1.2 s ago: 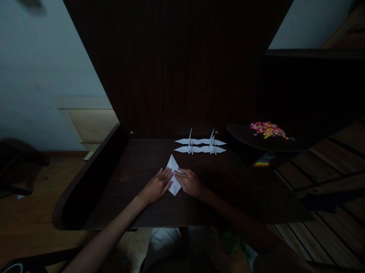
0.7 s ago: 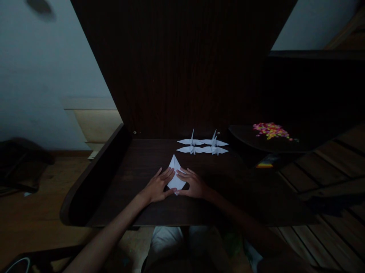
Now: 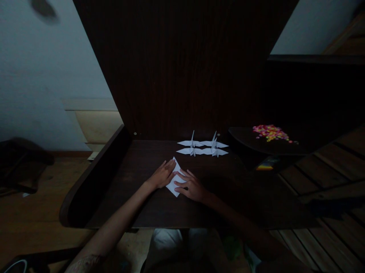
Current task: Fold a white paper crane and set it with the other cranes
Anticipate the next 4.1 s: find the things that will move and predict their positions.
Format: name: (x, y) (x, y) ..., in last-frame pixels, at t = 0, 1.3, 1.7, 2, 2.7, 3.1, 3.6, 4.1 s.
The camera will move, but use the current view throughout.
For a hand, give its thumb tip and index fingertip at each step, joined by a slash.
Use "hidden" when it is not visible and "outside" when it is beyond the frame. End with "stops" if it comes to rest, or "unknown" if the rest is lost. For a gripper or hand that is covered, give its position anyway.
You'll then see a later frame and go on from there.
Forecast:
left hand: (176, 174)/(177, 164) (167, 174)/(171, 165) (166, 175)/(172, 169) (167, 176)/(172, 169) (170, 178)/(172, 170) (171, 185)/(172, 170) (171, 181)/(174, 167) (172, 179)/(175, 164)
right hand: (176, 192)/(173, 184) (176, 192)/(173, 184) (176, 192)/(172, 184) (177, 190)/(172, 184) (182, 178)/(178, 173) (179, 180)/(180, 176) (178, 180)/(176, 172) (180, 177)/(175, 172)

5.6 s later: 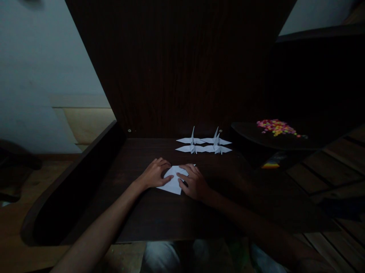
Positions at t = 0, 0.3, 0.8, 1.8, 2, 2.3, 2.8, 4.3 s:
partly folded white origami paper: (175, 178) (175, 177) (178, 177) (178, 176) (179, 176) (179, 175) (179, 174) (185, 182)
left hand: (173, 177)/(172, 170) (173, 176)/(174, 168) (174, 174)/(179, 166) (178, 173)/(178, 171) (178, 172)/(179, 171) (177, 170)/(180, 168) (174, 176)/(181, 172) (181, 179)/(184, 178)
right hand: (179, 180)/(176, 176) (180, 178)/(177, 167) (180, 171)/(178, 167) (183, 172)/(182, 171) (183, 171)/(181, 171) (184, 169)/(180, 167) (187, 176)/(181, 170) (185, 173)/(185, 169)

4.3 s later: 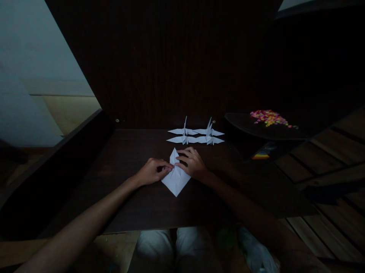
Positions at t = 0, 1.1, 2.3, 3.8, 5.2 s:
left hand: (171, 169)/(174, 169) (172, 175)/(175, 166) (172, 176)/(176, 164) (170, 165)/(169, 166) (170, 168)/(172, 161)
right hand: (176, 164)/(176, 160) (176, 174)/(178, 166) (174, 174)/(173, 165) (174, 173)/(173, 164) (175, 174)/(175, 172)

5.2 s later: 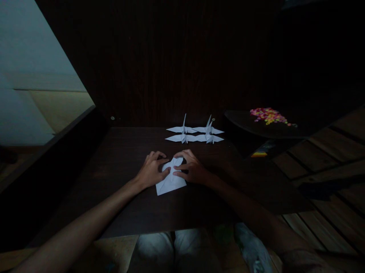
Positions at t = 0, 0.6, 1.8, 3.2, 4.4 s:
left hand: (169, 168)/(171, 161) (171, 167)/(175, 160) (168, 176)/(171, 174) (167, 169)/(166, 168) (170, 173)/(170, 172)
right hand: (174, 174)/(174, 172) (173, 169)/(173, 164) (182, 175)/(176, 171) (182, 166)/(181, 165) (180, 172)/(182, 171)

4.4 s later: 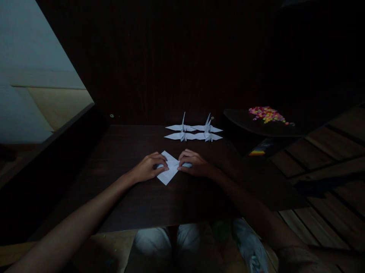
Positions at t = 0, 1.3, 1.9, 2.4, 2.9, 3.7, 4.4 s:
left hand: (169, 170)/(168, 169) (168, 164)/(169, 163) (166, 165)/(170, 163) (166, 163)/(168, 163) (167, 162)/(168, 163) (169, 162)/(169, 162) (171, 164)/(169, 165)
right hand: (178, 169)/(180, 169) (174, 164)/(176, 163) (175, 165)/(175, 163) (175, 163)/(174, 163) (175, 162)/(175, 163) (175, 161)/(175, 163) (172, 163)/(173, 164)

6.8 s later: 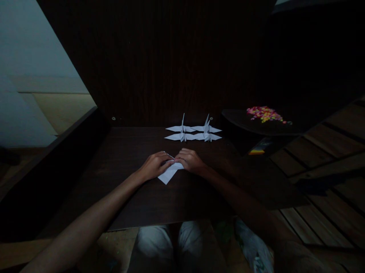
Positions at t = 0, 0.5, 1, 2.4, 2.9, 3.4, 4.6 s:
left hand: (172, 163)/(175, 162) (171, 162)/(171, 163) (171, 162)/(172, 163) (172, 166)/(173, 166) (171, 171)/(174, 166) (171, 168)/(173, 166) (168, 161)/(166, 159)
right hand: (174, 160)/(174, 163) (177, 161)/(178, 162) (179, 159)/(178, 162) (176, 168)/(173, 165) (175, 170)/(173, 166) (176, 168)/(172, 165) (180, 159)/(181, 158)

